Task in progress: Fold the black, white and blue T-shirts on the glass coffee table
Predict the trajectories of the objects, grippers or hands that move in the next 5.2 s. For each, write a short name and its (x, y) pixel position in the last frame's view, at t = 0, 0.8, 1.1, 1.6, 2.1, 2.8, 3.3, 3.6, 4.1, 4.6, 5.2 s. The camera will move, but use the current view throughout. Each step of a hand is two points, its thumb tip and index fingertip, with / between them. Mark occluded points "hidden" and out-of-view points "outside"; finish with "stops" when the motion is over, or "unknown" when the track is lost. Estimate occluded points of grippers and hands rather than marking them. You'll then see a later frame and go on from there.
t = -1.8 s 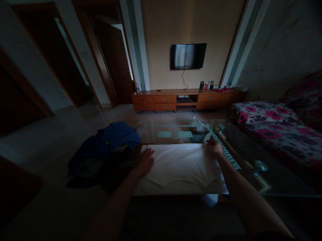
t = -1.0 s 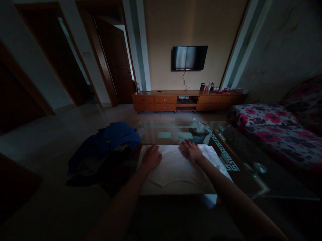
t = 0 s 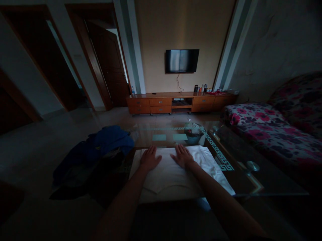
left hand: (161, 157)/(156, 148) (159, 154)/(158, 145) (171, 166)/(172, 153) (150, 159)/(148, 151) (165, 176)/(165, 164) (162, 173)/(162, 162) (147, 173)/(145, 162) (147, 170)/(147, 161) (162, 168)/(159, 157) (154, 162)/(153, 157) (154, 159)/(150, 150)
right hand: (172, 155)/(177, 146) (180, 150)/(186, 143) (163, 159)/(165, 150) (194, 155)/(199, 147) (171, 171)/(174, 158) (186, 170)/(190, 159) unknown

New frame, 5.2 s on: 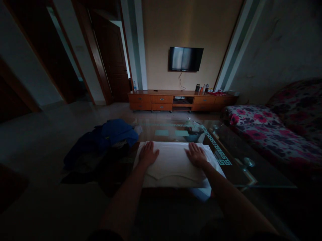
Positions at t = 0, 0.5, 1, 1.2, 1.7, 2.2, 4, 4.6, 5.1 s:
white T-shirt: (175, 165) (177, 165) (176, 164) (175, 163) (178, 165) (177, 160) (178, 163) (188, 166) (186, 168)
left hand: (159, 151)/(154, 143) (168, 149)/(166, 141) (150, 148)/(145, 142) (149, 147)/(146, 141) (159, 169)/(157, 159) (158, 164)/(158, 155) (141, 157)/(140, 140) (160, 156)/(157, 140) (146, 146)/(146, 145)
right hand: (187, 151)/(190, 144) (181, 149)/(184, 142) (197, 148)/(202, 143) (199, 148)/(203, 143) (200, 164)/(203, 156) (198, 160)/(201, 152) (146, 151)/(146, 152) (163, 150)/(164, 142) (154, 165)/(149, 157)

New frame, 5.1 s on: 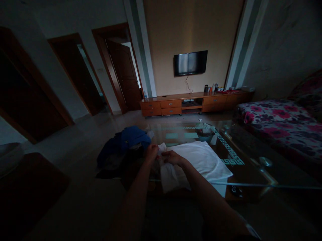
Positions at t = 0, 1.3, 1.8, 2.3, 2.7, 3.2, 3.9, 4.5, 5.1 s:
white T-shirt: (194, 165) hidden (193, 164) (187, 157) (183, 167) (177, 172) (178, 177) (177, 177) (179, 173)
left hand: (157, 147)/(158, 145) (160, 146)/(159, 147) (169, 151)/(170, 151) unknown

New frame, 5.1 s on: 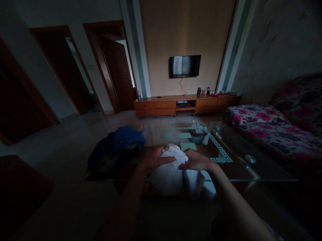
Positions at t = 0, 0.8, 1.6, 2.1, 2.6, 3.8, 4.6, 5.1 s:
white T-shirt: (174, 171) (169, 166) (172, 153) (171, 155) (174, 159) (165, 162) (164, 162) (162, 161)
left hand: (173, 159)/(173, 152) (162, 149)/(164, 144) (152, 140)/(152, 136) (154, 141)/(153, 137) (152, 144)/(151, 138) (152, 143)/(151, 142) stops
right hand: (181, 169)/(184, 167) (191, 174)/(186, 161) (194, 143)/(193, 140) (195, 146)/(197, 146) unknown

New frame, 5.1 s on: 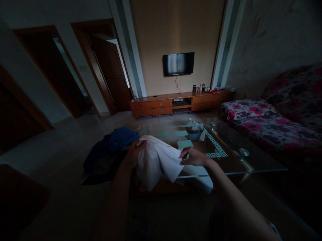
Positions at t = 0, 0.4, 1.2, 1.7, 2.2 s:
white T-shirt: (157, 161) (162, 155) (172, 162) (156, 180) (174, 191)
left hand: (146, 142)/(146, 140) (144, 140)/(145, 140) (144, 140)/(144, 138) (154, 152)/(158, 151) (157, 149)/(160, 149)
right hand: (182, 164)/(180, 161) (187, 146)/(189, 148) (202, 149)/(197, 147) (164, 183)/(161, 174) (173, 182)/(156, 160)

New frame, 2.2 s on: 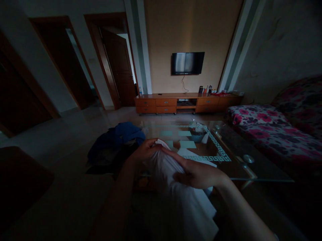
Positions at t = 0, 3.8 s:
left hand: (163, 146)/(165, 146) (158, 153)/(160, 152)

